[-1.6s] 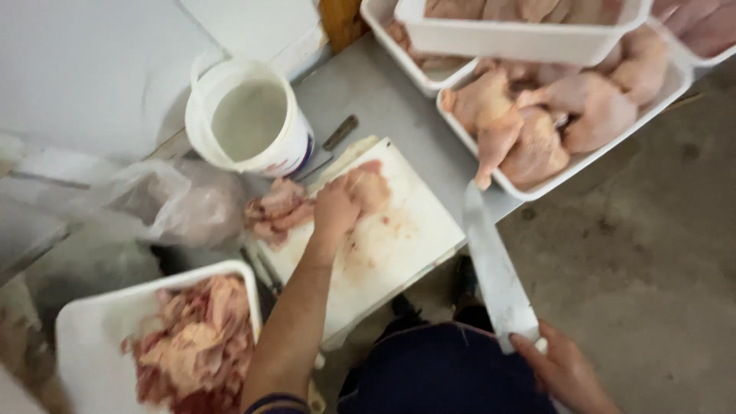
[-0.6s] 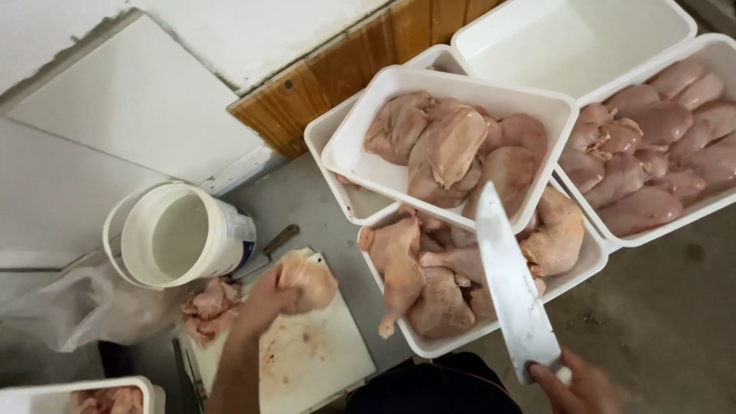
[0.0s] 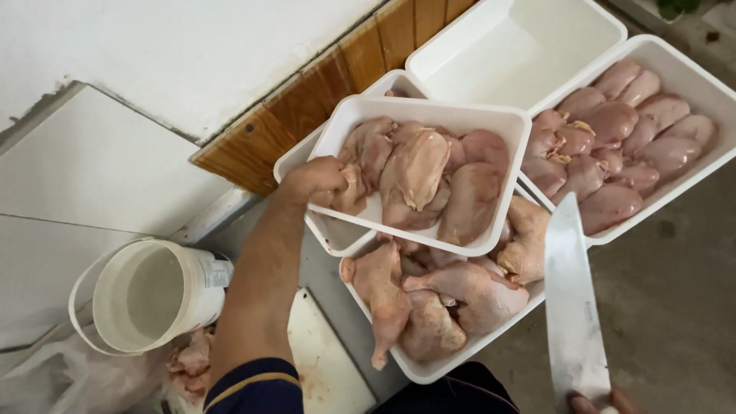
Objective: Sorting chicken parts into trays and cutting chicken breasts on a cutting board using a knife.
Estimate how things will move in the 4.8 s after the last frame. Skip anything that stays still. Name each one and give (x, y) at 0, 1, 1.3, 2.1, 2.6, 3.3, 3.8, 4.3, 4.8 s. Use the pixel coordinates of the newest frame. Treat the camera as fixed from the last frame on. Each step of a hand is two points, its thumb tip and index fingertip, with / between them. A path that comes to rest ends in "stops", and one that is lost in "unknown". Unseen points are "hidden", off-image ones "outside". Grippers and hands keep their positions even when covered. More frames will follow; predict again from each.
large white-handled knife: (576, 328) (576, 324) (525, 310) outside outside outside outside outside outside
pale chicken piece: (346, 189) (333, 187) (328, 186) (328, 186) (328, 186) hidden hidden hidden hidden
pink chicken breast: (421, 167) (376, 157) (299, 304) (287, 380) (293, 388) (285, 391) (289, 395) (268, 401) (289, 374)
left hand: (338, 187)/(338, 183) (379, 159)/(369, 129) (293, 314)/(296, 277) (281, 393)/(278, 371) (268, 381)/(274, 375) (256, 377)/(255, 372) (276, 408)/(278, 382) outside outside/(285, 402)
right hand: (573, 395)/(585, 383) (585, 393)/(589, 388) (545, 389)/(554, 393) outside outside outside/(289, 412) outside outside outside

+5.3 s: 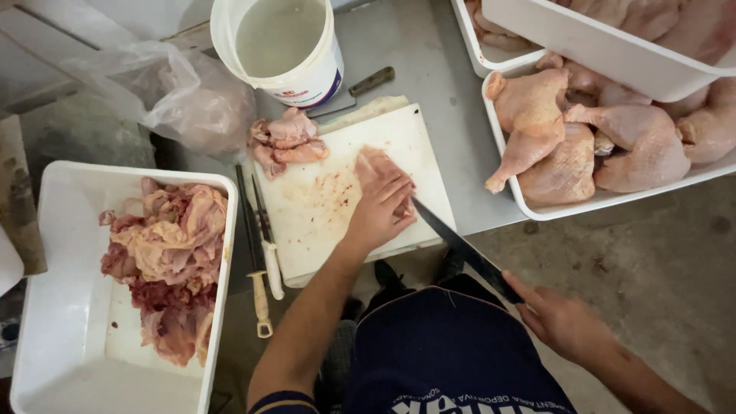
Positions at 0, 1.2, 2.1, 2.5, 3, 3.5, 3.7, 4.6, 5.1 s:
large white-handled knife: (477, 262) (456, 232) (443, 210) (444, 219) (435, 208) (423, 203) (394, 172) (485, 183) (466, 184)
pink chicken breast: (384, 182) (376, 177) (372, 174) (368, 174) (369, 176) (364, 178) (366, 180) (338, 197) (338, 197)
left hand: (417, 218)/(411, 186) (411, 197)/(405, 179) (403, 197)/(396, 174) (401, 199)/(395, 176) (405, 201)/(399, 182) (406, 203)/(400, 184) (408, 206)/(400, 188) (408, 173)/(409, 170) (275, 230)/(257, 210)
right hand: (520, 315)/(508, 275) (486, 273)/(470, 242) (475, 249)/(458, 219) (486, 258)/(459, 232) (473, 248)/(448, 221) (461, 242)/(435, 213) (430, 212)/(412, 184) (504, 254)/(521, 207) (494, 259)/(504, 209)

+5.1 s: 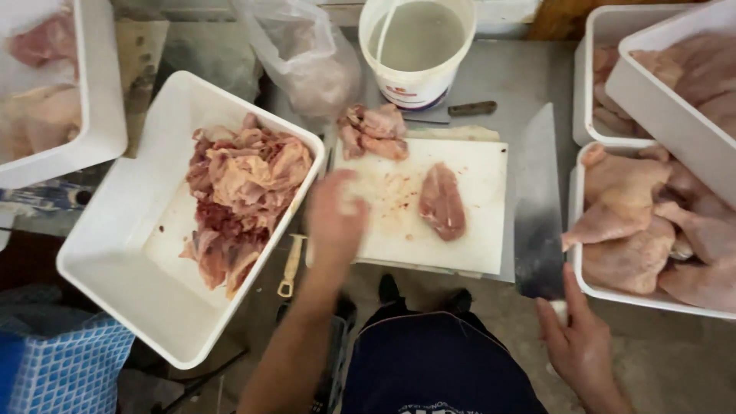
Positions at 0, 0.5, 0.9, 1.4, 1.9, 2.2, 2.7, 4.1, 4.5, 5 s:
large white-handled knife: (539, 230) (554, 265) (531, 280) (501, 272) (436, 255) (438, 261) (447, 202) (443, 268) (427, 256) (420, 206)
pink chicken breast: (442, 201) (452, 200) (457, 204) (453, 201) (426, 187) (421, 190) (428, 193) (436, 208) (431, 205) (432, 196)
left hand: (360, 200)/(355, 177) (448, 230)/(450, 180) (451, 214)/(447, 203) (449, 208)/(446, 201) (432, 211)/(436, 183) (424, 198)/(428, 181) (454, 219)/(442, 188) (405, 197)/(403, 190) (400, 205)/(401, 189) (398, 195)/(396, 180)
right hand: (542, 308)/(568, 266) (561, 338)/(582, 298) (552, 341)/(559, 297) (517, 323)/(522, 282) (434, 301)/(453, 267) (430, 305)/(453, 274) (443, 239)/(458, 214) (448, 318)/(465, 285) (425, 301)/(442, 268) (414, 249)/(430, 219)

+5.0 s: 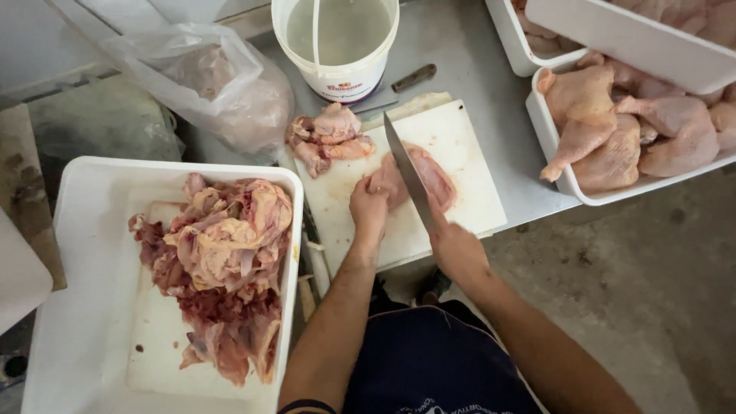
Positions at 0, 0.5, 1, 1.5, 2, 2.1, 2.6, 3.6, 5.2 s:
large white-handled knife: (419, 193) (487, 264) (553, 262) (503, 188) (491, 170) (491, 168) (483, 174) (450, 233) (459, 285)
pink chicken breast: (424, 178) (428, 172) (438, 196) (466, 197) (464, 202) (464, 202) (470, 200) (473, 190) (456, 202)
small chicken breast slice: (388, 184) (350, 194) (337, 207) stops
left hand: (387, 191)/(375, 177) (359, 200)/(338, 185) (433, 205)/(431, 198) (456, 209)/(451, 189) (421, 212)/(421, 201) (457, 214)/(460, 197) (489, 230)/(477, 186) (491, 232)/(474, 179) (382, 196)/(383, 190)
right hand: (432, 236)/(433, 201) (516, 318)/(513, 273) (575, 324)/(580, 278) (512, 225)/(514, 231) (494, 201)/(499, 205) (491, 199)/(498, 203) (484, 206)/(495, 208) (457, 270)/(471, 266) (477, 326)/(486, 319)

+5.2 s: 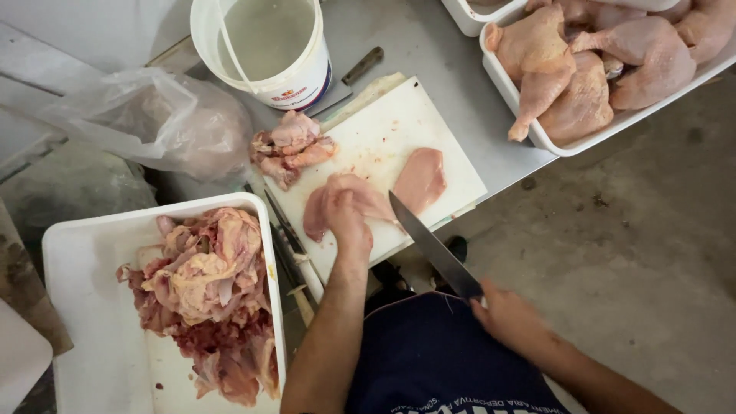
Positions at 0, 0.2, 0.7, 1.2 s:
large white-handled knife: (449, 265) (460, 275) (472, 236) (478, 211)
broad chicken breast slice: (358, 195) (338, 191) (333, 196) (337, 206)
left hand: (349, 194)/(348, 189) (330, 186)/(336, 184) (335, 211)/(311, 195) (413, 229)/(419, 220)
right hand: (472, 302)/(481, 293) (489, 310)/(502, 302) (498, 280)/(503, 271) (506, 251)/(510, 243)

